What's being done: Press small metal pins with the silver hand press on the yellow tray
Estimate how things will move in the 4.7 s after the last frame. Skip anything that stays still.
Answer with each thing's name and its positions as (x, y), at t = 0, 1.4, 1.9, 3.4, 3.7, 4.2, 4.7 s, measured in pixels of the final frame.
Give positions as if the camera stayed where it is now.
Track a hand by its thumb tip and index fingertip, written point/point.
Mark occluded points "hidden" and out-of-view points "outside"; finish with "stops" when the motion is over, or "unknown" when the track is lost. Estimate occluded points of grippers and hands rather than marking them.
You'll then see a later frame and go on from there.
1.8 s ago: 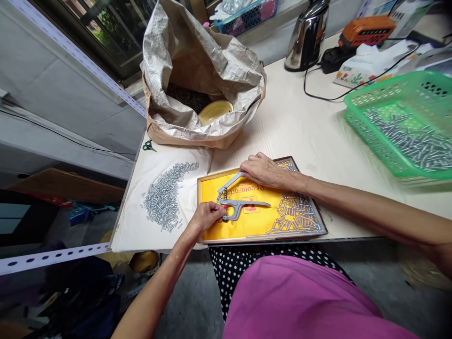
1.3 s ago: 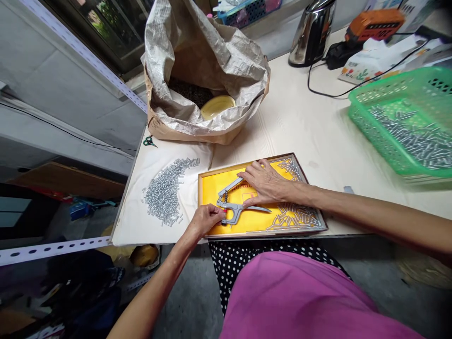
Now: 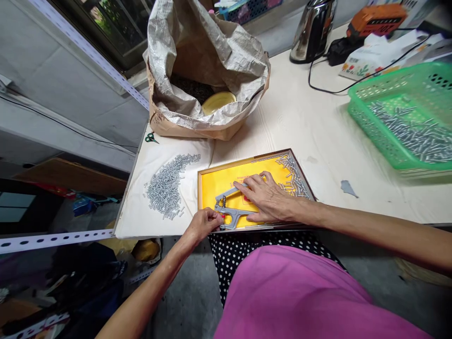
silver hand press pliers: (234, 213) (235, 207) (239, 190) (230, 205) (230, 206) stops
left hand: (228, 219)/(221, 225) (236, 212)/(239, 207) (180, 177)/(184, 178) (223, 211)/(220, 212) (223, 212)/(219, 213) stops
right hand: (245, 215)/(235, 185) (237, 201)/(241, 189) (260, 165)/(267, 170) (242, 177)/(250, 178) (239, 198)/(241, 176) (245, 212)/(238, 180) (246, 214)/(239, 182)

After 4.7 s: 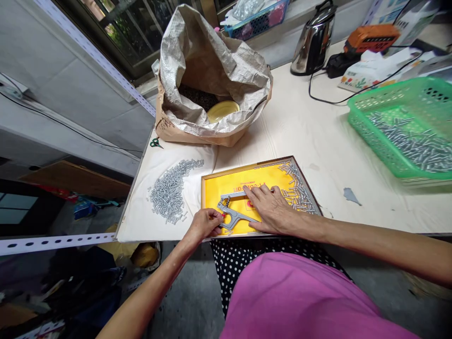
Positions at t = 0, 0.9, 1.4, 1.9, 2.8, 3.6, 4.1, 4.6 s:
silver hand press pliers: (234, 214) (238, 198) (238, 197) (246, 209) (244, 209) (242, 214) (242, 217) (242, 217)
left hand: (226, 218)/(222, 220) (241, 200)/(235, 197) (247, 208)/(244, 209) (188, 188)/(190, 190) (230, 212)/(232, 214) (231, 220)/(231, 225) (231, 222)/(229, 228) (230, 223)/(230, 228)
right hand: (249, 219)/(243, 187) (243, 197)/(245, 195) (248, 181)/(253, 182) (260, 182)/(267, 184) (259, 182)/(266, 184) (257, 184)/(259, 187) (255, 228)/(247, 187) (256, 226)/(250, 191)

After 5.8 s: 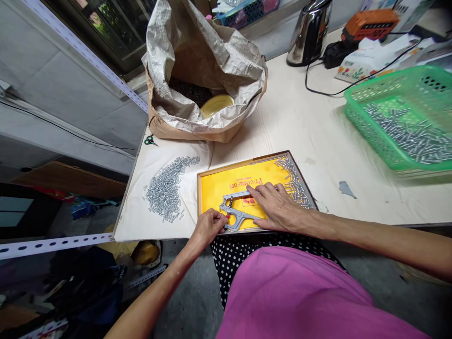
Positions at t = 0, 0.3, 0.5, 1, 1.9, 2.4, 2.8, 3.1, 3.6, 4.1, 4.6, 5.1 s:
silver hand press pliers: (238, 214) (239, 212) (242, 208) (243, 197) (243, 204) (239, 205) (240, 205) (239, 207) (240, 212) (240, 212) (244, 206) (247, 194)
left hand: (226, 219)/(225, 225) (240, 219)/(238, 194) (243, 209)/(242, 186) (244, 200)/(242, 189) (181, 211)/(184, 216) (225, 208)/(227, 212) (227, 208)/(228, 212) (227, 211)/(227, 216) (227, 214)/(225, 219) (226, 215)/(225, 221) (246, 205)/(246, 186) (250, 196)/(250, 186)
right hand: (254, 218)/(248, 189) (252, 213)/(243, 189) (252, 208)/(247, 182) (248, 198)/(252, 191) (262, 175)/(265, 178) (255, 176)/(260, 176) (257, 176)/(262, 177) (256, 178)/(259, 179) (253, 221)/(245, 184) (258, 218)/(249, 189) (253, 202)/(242, 182) (253, 198)/(254, 182)

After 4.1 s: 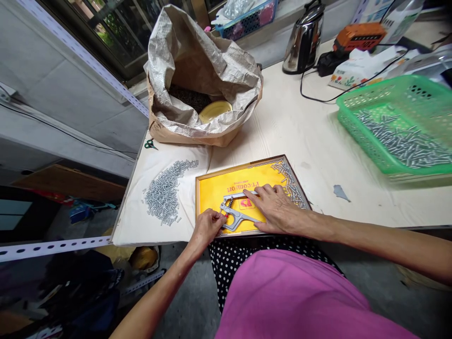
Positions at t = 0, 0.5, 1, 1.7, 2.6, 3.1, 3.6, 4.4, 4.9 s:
silver hand press pliers: (237, 215) (241, 209) (244, 198) (248, 194) (239, 206) (239, 206) (238, 205) (239, 205) (240, 209)
left hand: (224, 218)/(223, 224) (244, 208)/(243, 190) (247, 200)/(247, 189) (226, 212)/(222, 208) (178, 207)/(180, 209) (190, 206)/(192, 203) (225, 210)/(226, 211) (226, 210)/(227, 215) (225, 211)/(226, 216)
right hand: (255, 221)/(246, 192) (250, 206)/(239, 185) (250, 201)/(251, 185) (270, 165)/(273, 168) (257, 178)/(260, 179) (255, 179)/(260, 179) (253, 178)/(260, 176) (253, 206)/(250, 175) (257, 216)/(249, 184)

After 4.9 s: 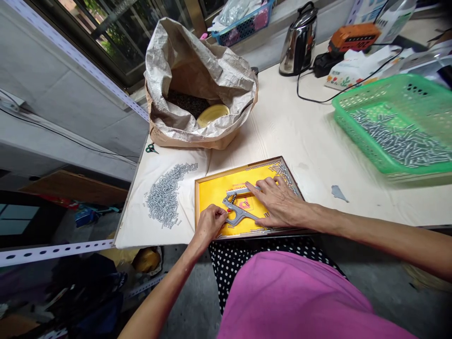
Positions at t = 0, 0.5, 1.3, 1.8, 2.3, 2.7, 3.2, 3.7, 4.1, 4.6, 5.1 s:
silver hand press pliers: (239, 211) (238, 211) (234, 196) (231, 195) (243, 195) (238, 193) (232, 202) stops
left hand: (224, 214)/(225, 219) (223, 214)/(224, 220) (231, 199)/(231, 191) (235, 203)/(237, 203) (180, 219)/(180, 221) (178, 226)/(181, 225) (207, 210)/(209, 207) (220, 206)/(220, 208) (221, 206)/(222, 211) stops
right hand: (255, 218)/(247, 187) (258, 214)/(245, 191) (244, 191)/(240, 193) (238, 183)/(244, 180) (262, 169)/(269, 173) (258, 169)/(264, 171) (248, 176)/(255, 175) (246, 175)/(254, 174) (249, 174)/(251, 176) (245, 214)/(241, 178) (247, 212)/(242, 179)

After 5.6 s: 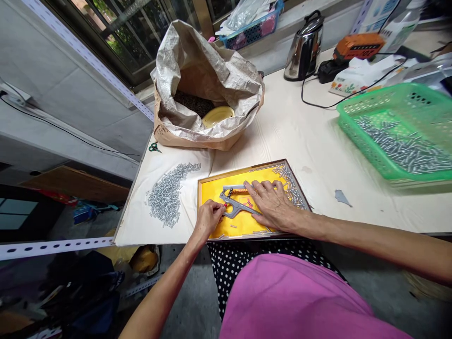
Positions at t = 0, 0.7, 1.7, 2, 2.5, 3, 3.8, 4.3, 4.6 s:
silver hand press pliers: (236, 205) (232, 192) (253, 182) (257, 186) (246, 205) (242, 199) stops
left hand: (223, 209)/(223, 213) (229, 196)/(231, 188) (208, 209)/(209, 201) (175, 205)/(177, 204) (178, 188)/(182, 190) (225, 203)/(226, 203) (229, 202)/(231, 206) stops
right hand: (254, 209)/(244, 184) (244, 191)/(237, 191) (278, 162)/(278, 165) (281, 169)/(281, 172) (267, 180)/(268, 181) (259, 173)/(261, 174) (257, 172)/(260, 174) (249, 190)/(251, 168) (253, 207)/(250, 169)

